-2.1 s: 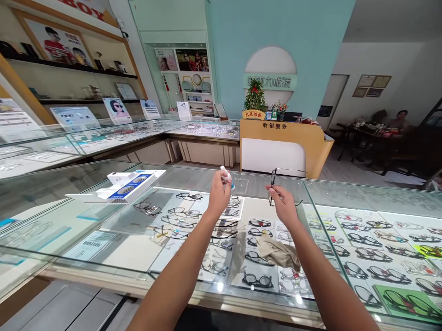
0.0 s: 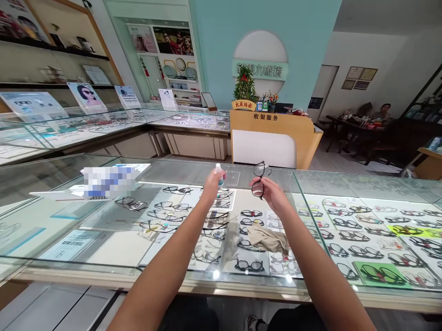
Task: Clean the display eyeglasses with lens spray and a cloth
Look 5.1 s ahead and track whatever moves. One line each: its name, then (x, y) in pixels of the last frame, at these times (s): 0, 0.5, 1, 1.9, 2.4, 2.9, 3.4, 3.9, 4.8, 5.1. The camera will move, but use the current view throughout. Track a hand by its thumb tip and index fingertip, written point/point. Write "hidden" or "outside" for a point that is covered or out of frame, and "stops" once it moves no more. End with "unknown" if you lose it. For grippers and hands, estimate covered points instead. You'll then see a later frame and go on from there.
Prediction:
small white lens spray bottle: (219, 175) (205, 170) (202, 174) stops
beige cleaning cloth: (268, 240) (268, 240) (268, 240) (282, 241) (253, 195) (250, 172) (246, 174) (245, 175) (247, 180) (246, 180)
black round-framed eyeglasses: (259, 179) (260, 178) (262, 180) (271, 173) (279, 169) (263, 179) (254, 185) (250, 186) stops
left hand: (222, 170)/(224, 177) (208, 172)/(205, 170) (208, 178)/(203, 174) (279, 242)/(279, 243) (255, 179)/(248, 186) (250, 166)/(244, 171) (240, 173)/(245, 177) (244, 176)/(239, 177) (248, 179)/(245, 186) (250, 181)/(246, 184)
right hand: (261, 178)/(255, 181) (262, 179)/(255, 181) (263, 178)/(257, 181) (273, 173)/(267, 175) (282, 170)/(274, 171) (265, 178)/(257, 183) (255, 184)/(248, 190) (251, 186)/(244, 192) (251, 188)/(243, 195) (250, 189)/(244, 198)

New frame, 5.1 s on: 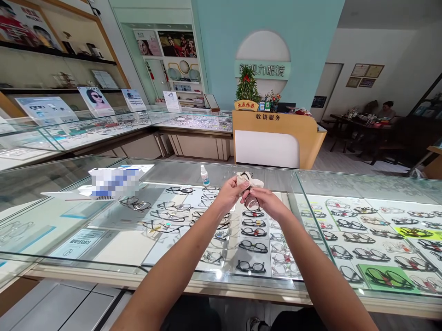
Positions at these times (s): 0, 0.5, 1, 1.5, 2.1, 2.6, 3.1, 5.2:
beige cleaning cloth: (247, 180) (247, 180) (247, 180) (242, 182) (247, 179) (243, 182) (244, 181) (250, 192)
black round-framed eyeglasses: (249, 189) (252, 189) (251, 190) (246, 194) (251, 190) (245, 194) (245, 192) (255, 180)
left hand: (250, 182)/(246, 184) (249, 184)/(246, 183) (250, 185)/(247, 182) (242, 174)/(241, 183) (249, 184)/(248, 181) (243, 175)/(243, 184) (240, 173)/(243, 184) (253, 183)/(256, 185)

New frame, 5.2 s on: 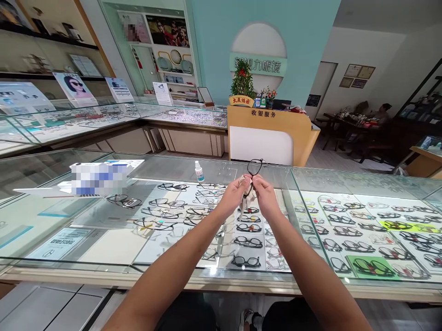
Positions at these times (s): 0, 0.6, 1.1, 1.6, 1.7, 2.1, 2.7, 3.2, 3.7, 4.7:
beige cleaning cloth: (246, 188) (250, 192) (246, 198) (273, 217) (276, 227) (271, 226) stops
black round-framed eyeglasses: (251, 177) (253, 176) (252, 178) (281, 166) (281, 167) (270, 169) (261, 183) (260, 121) (258, 131) (252, 132)
left hand: (250, 179)/(252, 182) (255, 186)/(256, 184) (252, 178)/(254, 186) (275, 214)/(274, 217) (277, 225)/(277, 225) (251, 185)/(252, 175) (255, 188)/(249, 171) (251, 135)/(231, 108) (248, 143)/(229, 114) (252, 150)/(222, 118)

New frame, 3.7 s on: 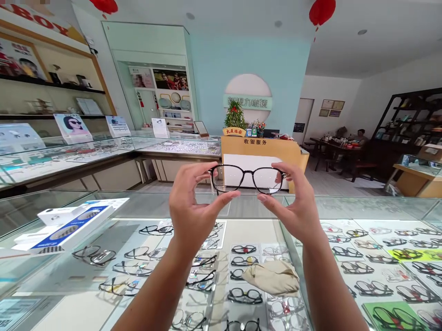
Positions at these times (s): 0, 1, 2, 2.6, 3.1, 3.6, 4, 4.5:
black round-framed eyeglasses: (247, 178) (242, 179) (250, 177) (251, 175) (250, 175) (251, 177) (249, 176) (256, 180)
left hand: (239, 190)/(218, 166) (242, 198)/(212, 171) (244, 190)/(222, 165) (243, 187)/(222, 164) (243, 186)/(221, 164) (245, 191)/(218, 165) (244, 187)/(223, 161) (248, 190)/(229, 167)
right hand: (260, 194)/(271, 168) (259, 192)/(266, 169) (262, 188)/(275, 167) (264, 187)/(277, 166) (263, 189)/(278, 166) (285, 176)/(279, 167) (286, 174)/(279, 172) (288, 172)/(277, 171)

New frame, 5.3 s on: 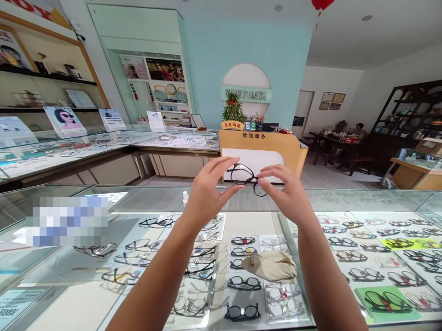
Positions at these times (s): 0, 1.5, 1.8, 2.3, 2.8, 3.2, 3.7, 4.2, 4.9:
black round-framed eyeglasses: (250, 179) (248, 181) (218, 196) (197, 246) (139, 260) (151, 243) stops
left hand: (244, 184)/(241, 160) (226, 181)/(224, 177) (219, 213)/(223, 208) (199, 258)/(202, 254) (153, 250)/(153, 246) (147, 241)/(155, 234) (151, 240)/(157, 234) (149, 239)/(158, 233) (155, 229)/(159, 224)
right hand: (261, 179)/(257, 179) (252, 180)/(251, 183) (224, 204)/(220, 205) (204, 270)/(196, 258) (242, 225)/(241, 233) (239, 227)/(250, 241) (243, 223)/(249, 242) stops

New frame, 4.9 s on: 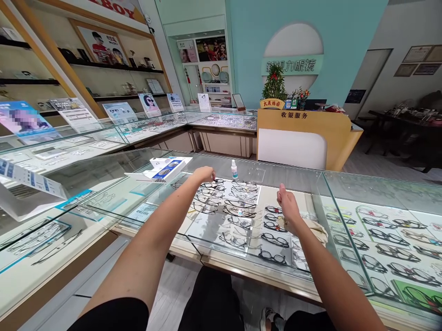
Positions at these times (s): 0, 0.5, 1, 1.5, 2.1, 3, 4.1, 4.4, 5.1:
black thin-framed eyeglasses: (216, 182) (216, 177) (238, 157) (287, 177) (289, 177) (284, 178) (283, 178) (279, 176) (286, 176)
left hand: (212, 182)/(213, 180) (214, 179)/(213, 177) (239, 158)/(237, 161) (284, 179)/(280, 182) (284, 185)/(280, 186) (281, 182)/(278, 184) (281, 182)/(279, 184) (278, 178)/(275, 180) (281, 182)/(278, 182)
right hand: (281, 185)/(285, 201) (282, 185)/(284, 201) (288, 176)/(293, 193) (288, 182)/(285, 184) (286, 185)/(286, 188) (301, 180)/(299, 179) (288, 187)/(282, 181) (289, 187)/(286, 182) (280, 190)/(280, 180)

